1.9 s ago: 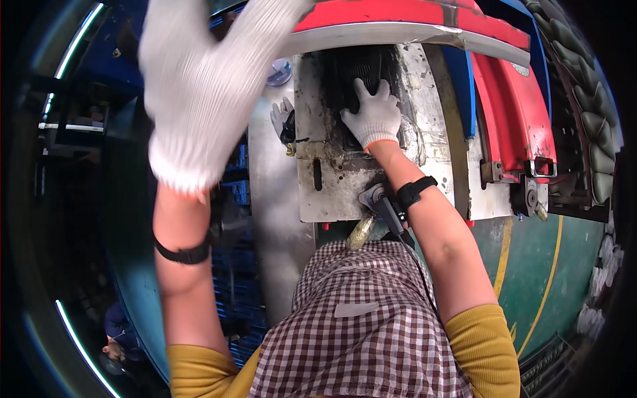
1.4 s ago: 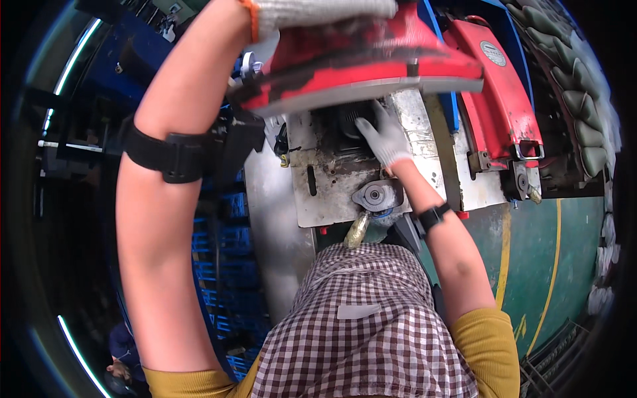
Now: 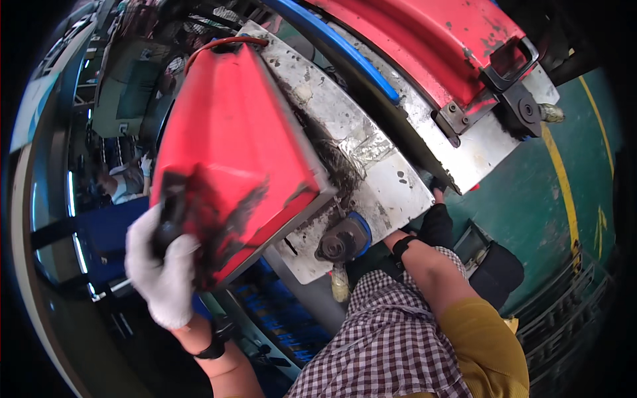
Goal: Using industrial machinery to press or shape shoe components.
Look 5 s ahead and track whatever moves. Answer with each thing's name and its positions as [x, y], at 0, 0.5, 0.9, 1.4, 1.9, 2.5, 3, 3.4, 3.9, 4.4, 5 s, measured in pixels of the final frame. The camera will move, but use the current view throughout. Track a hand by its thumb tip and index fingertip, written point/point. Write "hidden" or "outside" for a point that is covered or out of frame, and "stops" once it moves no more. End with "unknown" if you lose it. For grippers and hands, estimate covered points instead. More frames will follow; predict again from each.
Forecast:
red press lid with dull round badge: [234, 164] [165, 160] [162, 158] [185, 159] [269, 141] [260, 147] [253, 148] stops
red press lid with white round badge: [438, 45] [438, 45] [438, 45] [438, 45] [438, 45] [438, 45] [438, 45] [438, 45] outside outside outside
press locking lever with taped handle, blue base: [339, 269] [339, 269] [339, 269] [339, 269] [339, 269] [351, 268] [368, 211] stops
press locking lever with taped handle: [539, 111] [539, 111] [539, 111] [539, 111] [539, 111] [539, 111] [539, 111] [524, 110] [527, 120] [526, 137] [526, 137]
black shoe on a last: hidden hidden hidden hidden hidden hidden hidden hidden hidden [434, 18] [330, 152]
left hand: [182, 239]/[161, 208] [101, 250]/[88, 233] [105, 239]/[100, 230] [135, 260]/[132, 254] [290, 249]/[279, 232] [328, 217]/[316, 215] [321, 215]/[309, 207] [431, 173]/[426, 149] [482, 120]/[497, 84] unknown

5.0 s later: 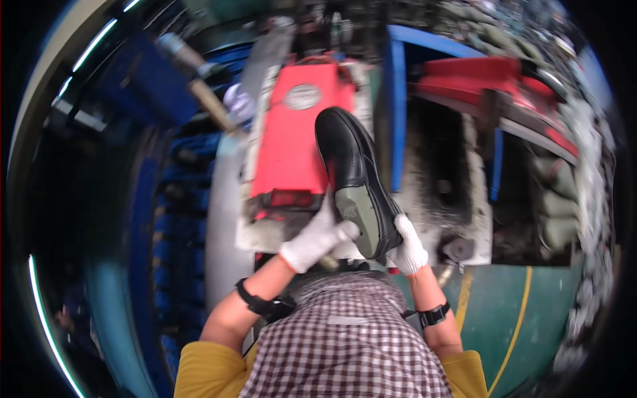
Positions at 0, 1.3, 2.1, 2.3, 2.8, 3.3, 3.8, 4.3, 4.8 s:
black shoe on a last: [356, 181] [192, 200] [183, 210] [183, 210] [183, 210] [183, 210] [183, 210] [183, 210] hidden
black shoe on a last: hidden hidden [188, 325] [194, 324] [192, 306] [208, 275] [344, 189] [451, 158] [445, 164]
left hand: [348, 221]/[339, 185] [188, 218]/[189, 229] [184, 317]/[188, 314] [188, 318]/[193, 317] [194, 304]/[189, 308] [202, 288]/[208, 282] [326, 234]/[317, 191] [391, 146]/[365, 91] [544, 88]/[542, 58]
right hand: [395, 216]/[377, 199] [345, 245]/[334, 229] [358, 235]/[354, 221] [358, 236]/[354, 221] [358, 237]/[349, 221] [344, 236]/[338, 222] [348, 246]/[369, 196] [441, 176]/[456, 156] [436, 175]/[451, 156]

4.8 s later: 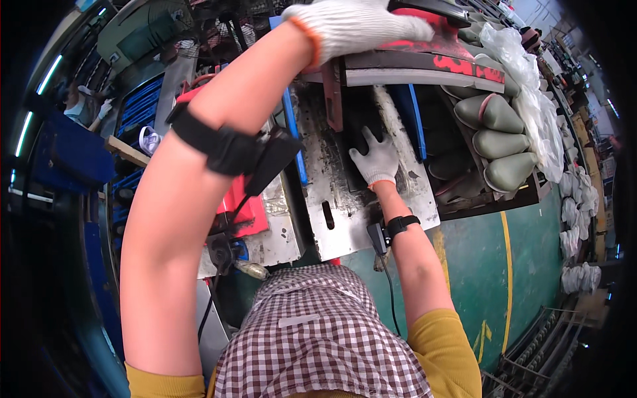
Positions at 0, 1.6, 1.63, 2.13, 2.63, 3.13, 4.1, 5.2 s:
red press lid with white round badge: [418, 50] [364, 130] stops
press locking lever with taped handle: [380, 257] [405, 228] [403, 226] [400, 221] stops
left hand: [421, 27]/outside [304, 224]/[315, 205] [286, 222]/[295, 205] [234, 227]/[223, 221] [239, 230]/[228, 224] stops
right hand: [358, 153]/[369, 129] [414, 210]/[413, 210] [410, 209]/[409, 209] [406, 196]/[409, 204] [405, 197]/[408, 204] [408, 197]/[409, 203] stops

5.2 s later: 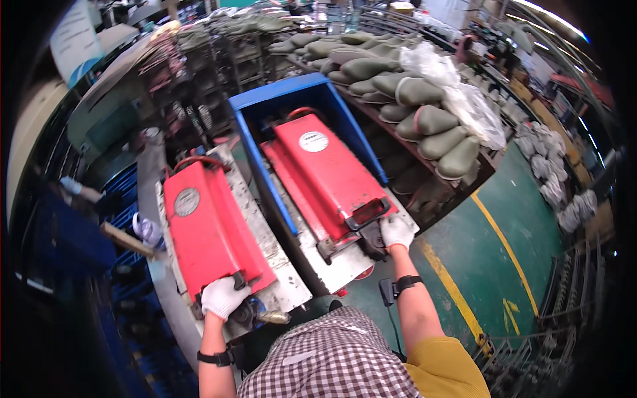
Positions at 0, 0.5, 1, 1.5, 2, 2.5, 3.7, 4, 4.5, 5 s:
red press lid with dull round badge: [211, 229] [211, 229] [211, 229] [211, 229] [211, 229] [209, 230] [190, 223] stops
press locking lever with taped handle, blue base: [266, 316] [266, 316] [266, 316] [266, 316] [263, 326] [254, 336] [246, 333] stops
black shoe on a last: hidden hidden hidden hidden hidden hidden [218, 272] [179, 321] [168, 357] [157, 353]
left hand: [250, 289]/[239, 289] [250, 290]/[239, 291] [254, 289]/[243, 288] [254, 288]/[242, 288] [253, 285]/[244, 286] [255, 288]/[245, 285] [182, 332]/[175, 315] [192, 329]/[201, 313] [166, 350]/[171, 349] [164, 363]/[164, 364]
right hand: [384, 218]/[389, 223] [384, 216]/[390, 220] [391, 212]/[394, 218] [277, 309]/[281, 307] [260, 325]/[267, 330] [246, 340]/[259, 353] [221, 255]/[219, 241] [219, 320]/[214, 303] [249, 296]/[248, 291] [250, 296]/[253, 293]

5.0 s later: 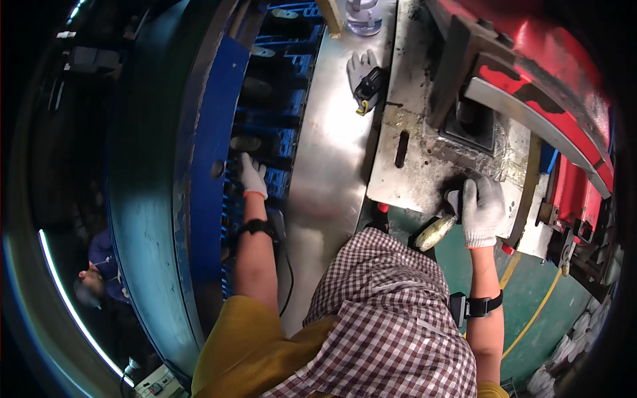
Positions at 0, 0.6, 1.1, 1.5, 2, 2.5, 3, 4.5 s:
red press lid with dull round badge: [532, 70] [532, 70] [532, 70] [532, 70] [532, 70] [532, 70] [530, 102] [500, 85]
black shoe on a last: hidden [240, 240] [261, 235] [409, 146] [463, 121] [466, 116] hidden hidden
left hand: [245, 154]/[241, 154] [225, 234]/[234, 231] [258, 250]/[264, 237] [377, 196]/[382, 157] [404, 195]/[376, 122] unknown
right hand: [470, 183]/[473, 183] [477, 181]/[479, 185] [457, 189]/[459, 182] [414, 190]/[431, 146] [468, 94]/[480, 85] [473, 108]/[487, 95] [437, 245]/[435, 229] [565, 250]/[567, 244]

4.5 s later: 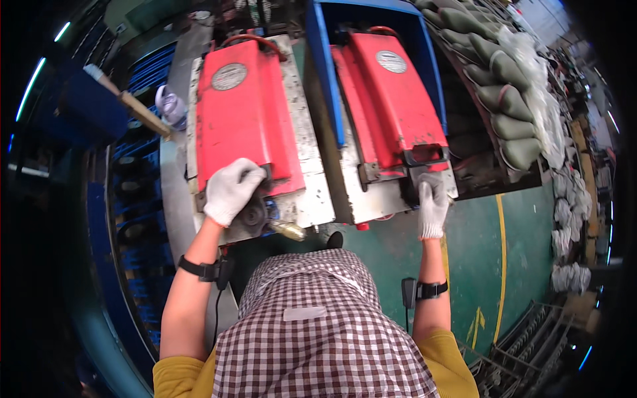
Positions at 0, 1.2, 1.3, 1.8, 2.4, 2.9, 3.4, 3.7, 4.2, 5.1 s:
red press lid with white round badge: [390, 102] [420, 87] [430, 76] [457, 33] [431, 41] [431, 41] [431, 41] [431, 41] hidden hidden
press locking lever with taped handle: [428, 189] [421, 203] stops
black shoe on a last: hidden hidden hidden [405, 109] [280, 150] [177, 250] [161, 249] [155, 243] stops
left hand: [258, 170]/[255, 169] [415, 149]/[427, 142] [431, 122]/[445, 115] [437, 46]/[440, 19] [285, 199]/[287, 167] [184, 260]/[183, 255] [151, 249]/[155, 252] [148, 246]/[156, 249] [187, 350]/[188, 363] [192, 337]/[195, 334]
right hand: [422, 184]/[421, 178] [408, 162]/[411, 150] [399, 143]/[405, 124] [423, 114]/[407, 114] [324, 177]/[308, 143] [302, 212]/[290, 195] [322, 210]/[306, 199] [321, 209]/[306, 200] [325, 205]/[309, 197] [325, 201]/[310, 192]

